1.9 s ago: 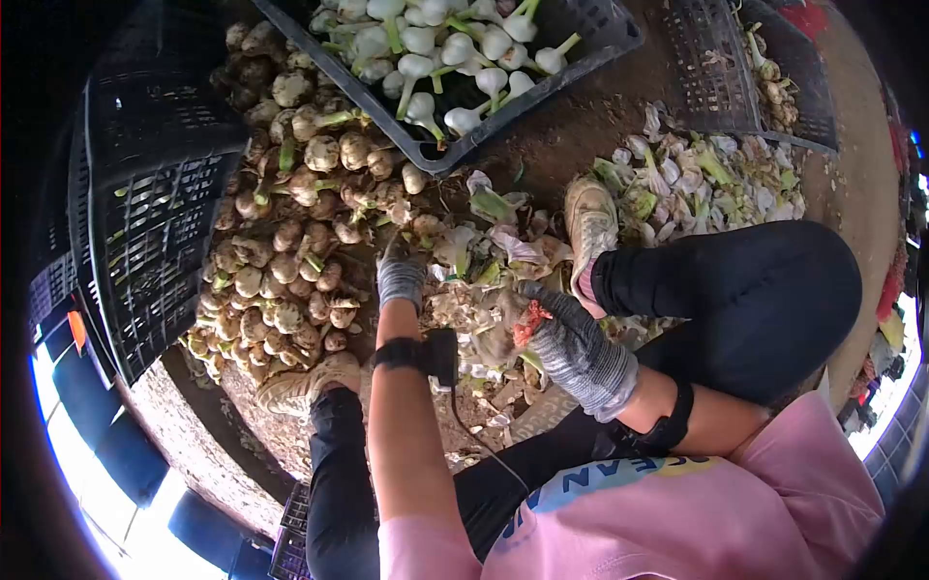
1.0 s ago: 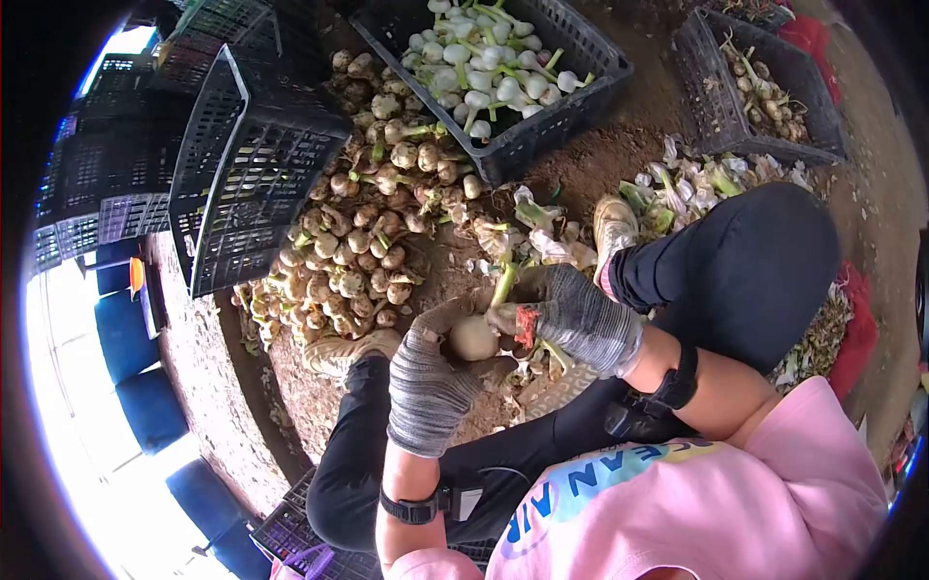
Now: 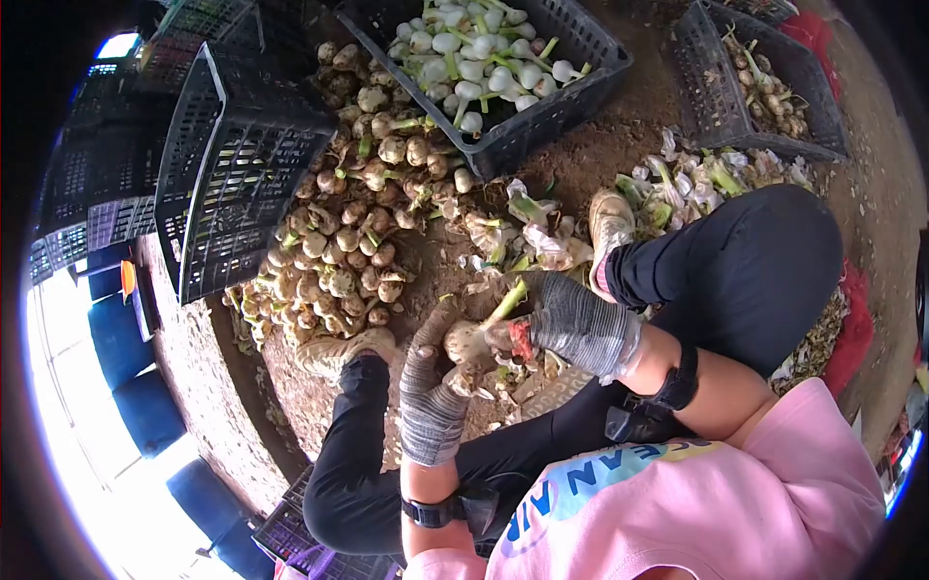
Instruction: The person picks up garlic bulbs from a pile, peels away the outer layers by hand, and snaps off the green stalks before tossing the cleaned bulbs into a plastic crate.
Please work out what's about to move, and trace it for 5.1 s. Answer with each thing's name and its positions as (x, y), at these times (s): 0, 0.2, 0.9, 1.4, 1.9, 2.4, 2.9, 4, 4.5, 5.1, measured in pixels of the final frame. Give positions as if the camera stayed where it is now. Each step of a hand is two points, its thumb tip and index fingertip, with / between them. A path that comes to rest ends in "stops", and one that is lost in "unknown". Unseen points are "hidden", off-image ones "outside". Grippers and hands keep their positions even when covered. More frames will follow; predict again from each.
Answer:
garlic bulb with green stalk: (466, 342) (465, 344) (468, 351) (456, 331) (436, 334) (462, 345) (454, 325) (421, 321) hidden hidden
left hand: (470, 363)/(449, 317) (433, 351)/(453, 310) (407, 324)/(464, 327) (420, 338)/(429, 314) (416, 366)/(415, 305) (494, 358)/(435, 317) (447, 362)/(428, 333) (390, 329)/(398, 303) (462, 218)/(465, 205) (438, 229)/(459, 224)
right hand: (510, 324)/(498, 328) (503, 332)/(495, 324) (502, 334)/(498, 324) (524, 325)/(505, 315) (522, 262)/(497, 242) (490, 348)/(492, 334) (497, 335)/(491, 318) (553, 213)/(539, 216) (511, 290)/(503, 254) (507, 258)/(511, 257)

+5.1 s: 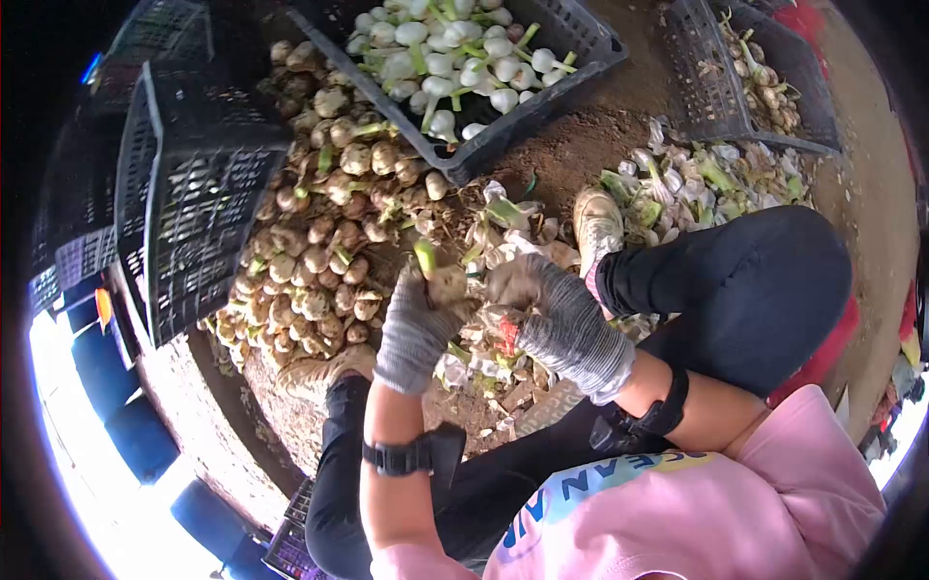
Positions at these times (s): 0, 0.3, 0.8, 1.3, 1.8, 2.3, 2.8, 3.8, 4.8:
garlic bulb with green stalk: (446, 286) (466, 395) (467, 432) (464, 417) (446, 420) (439, 420) (396, 15) hidden hidden
garlic bulb with green stalk: hidden hidden hidden hidden hidden hidden hidden (445, 381) (461, 420)
left hand: (414, 265)/(438, 255) (498, 407)/(445, 354) (404, 408)/(434, 384) (412, 431)/(442, 383) (422, 445)/(399, 423) (411, 442)/(400, 383) (332, 225)/(310, 194) (463, 394)/(427, 347) (404, 422)/(432, 372)
right hand: (500, 314)/(503, 307) (503, 386)/(481, 363) (509, 430)/(501, 413) (515, 373)/(499, 375) (613, 294)/(518, 315) (491, 427)/(455, 369) (481, 356)/(475, 350) (479, 365)/(465, 344) (533, 360)/(507, 363)

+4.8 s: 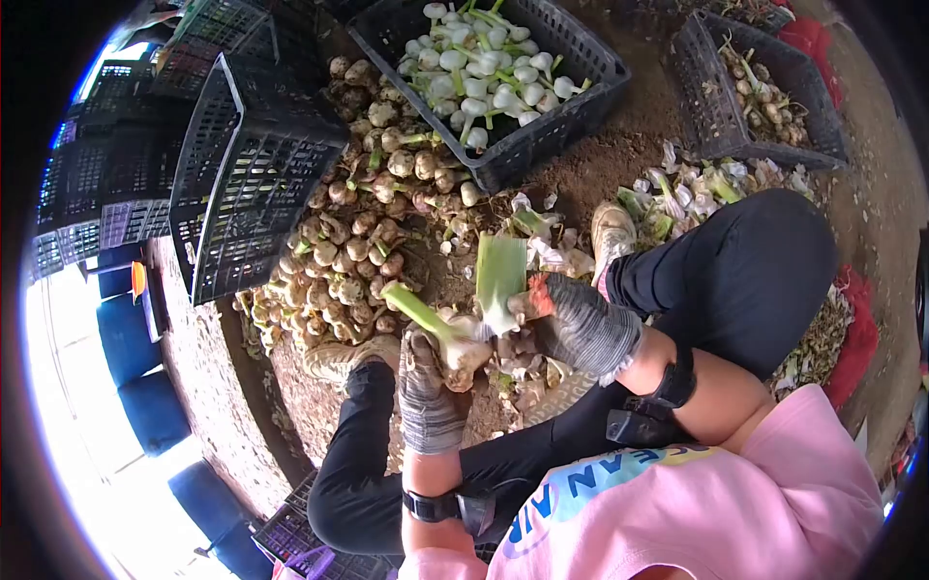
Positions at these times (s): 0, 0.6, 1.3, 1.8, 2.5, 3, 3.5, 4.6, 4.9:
garlic bulb with green stalk: (463, 348) (464, 351) (467, 327) (416, 355) hidden hidden hidden hidden hidden
garlic bulb with green stalk: hidden hidden hidden hidden hidden (400, 257) (464, 343) (462, 345) (459, 356)
left hand: (413, 342)/(445, 315) (454, 369)/(438, 311) (443, 358)/(432, 322) (369, 363)/(376, 339) (352, 253)/(344, 237) (397, 255)/(391, 250) (476, 360)/(451, 295) (484, 365)/(444, 318) (410, 337)/(476, 326)
right hand: (526, 293)/(505, 298) (500, 327)/(479, 291) (515, 293)/(511, 294) (576, 224)/(547, 203) (486, 317)/(489, 305) (484, 290)/(473, 279) (492, 322)/(482, 306) (504, 324)/(496, 323) (498, 333)/(500, 318)

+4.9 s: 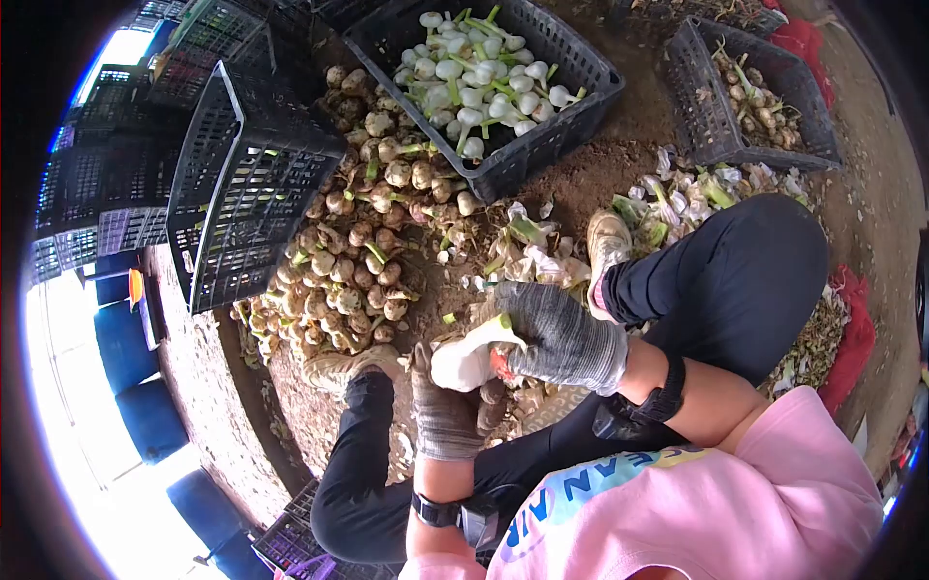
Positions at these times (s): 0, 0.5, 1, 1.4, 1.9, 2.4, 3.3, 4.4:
garlic bulb with green stalk: (459, 365) (456, 348) (448, 333) (419, 352) (412, 212) hidden hidden hidden
garlic bulb with green stalk: hidden hidden hidden hidden hidden hidden (465, 368) (457, 348)
left hand: (410, 348)/(475, 336) (407, 343)/(444, 322) (391, 338)/(443, 315) (382, 337)/(398, 328) (367, 254)/(392, 231) (391, 264)/(367, 253) (485, 383)/(446, 351) (416, 358)/(444, 321)
right hand: (497, 343)/(499, 328) (508, 337)/(497, 337) (531, 325)/(498, 322) (503, 331)/(475, 290) (476, 358)/(467, 344) (481, 318)/(471, 302) (484, 348)/(476, 344) (514, 311)/(491, 308)

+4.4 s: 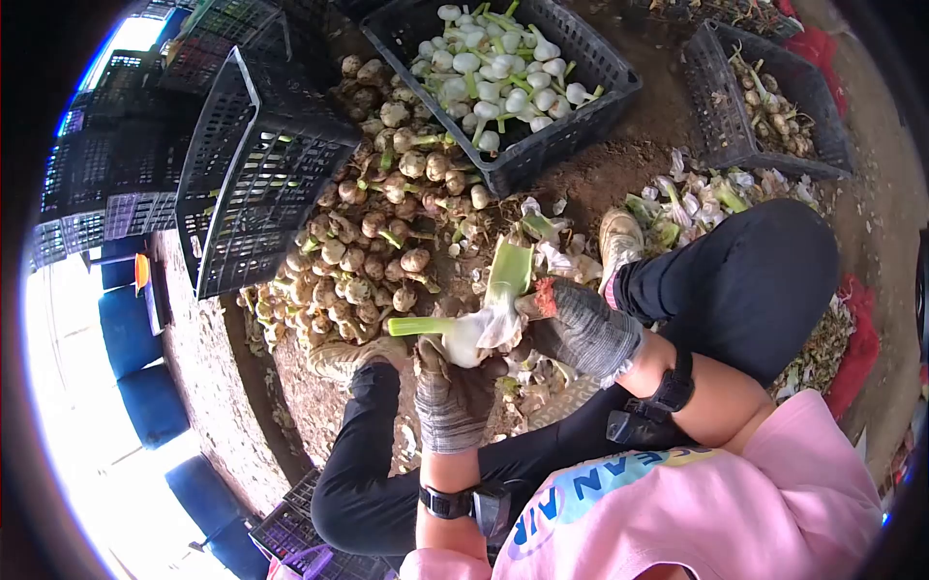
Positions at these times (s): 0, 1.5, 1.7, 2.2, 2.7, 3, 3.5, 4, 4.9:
garlic bulb with green stalk: (466, 341) (478, 116) (493, 102) (527, 70) stops
garlic bulb with green stalk: hidden hidden hidden hidden (464, 310) (479, 343) (460, 355) (468, 342) (178, 250)
left hand: (430, 348)/(458, 312) (396, 260)/(408, 213) (391, 263)/(375, 253) (417, 291)/(399, 295) (475, 324)/(446, 294) (493, 363)/(458, 324) (410, 335)/(467, 328) (418, 333)/(451, 318) (211, 311)/(211, 281)
right hand: (531, 304)/(507, 301) (511, 288)/(503, 259) (508, 282)/(495, 264) (500, 276)/(495, 273) (503, 298)/(492, 282) (509, 314)/(498, 308) (519, 338)/(507, 325) (538, 308)/(520, 312) (508, 325)/(503, 300)

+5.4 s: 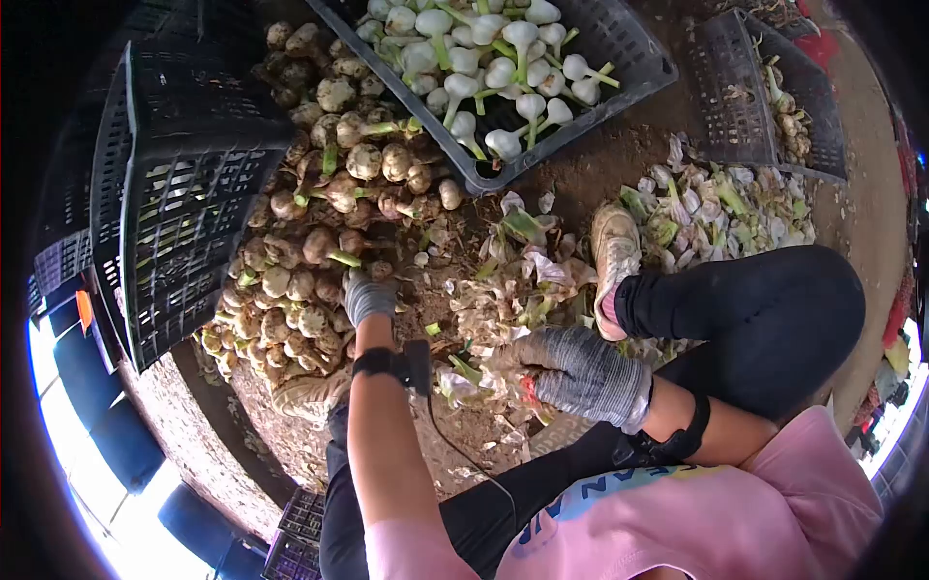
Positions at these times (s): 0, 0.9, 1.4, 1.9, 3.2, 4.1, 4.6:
large garlic bulb with stalk: (405, 315) (488, 410) (474, 434) (488, 430) (472, 409) (431, 397) (477, 395)
left hand: (390, 274)/(369, 268) (480, 516)/(497, 444) (464, 500)/(494, 437) (459, 454)/(465, 411) (557, 493)/(546, 488) (411, 447)/(423, 411) (499, 466)/(485, 444)
right hand: (530, 376)/(513, 360) (588, 459)/(559, 439) (586, 475)/(577, 448) (608, 442)/(584, 446) (553, 477)/(534, 434) (582, 500)/(569, 494) (547, 466)/(548, 419)

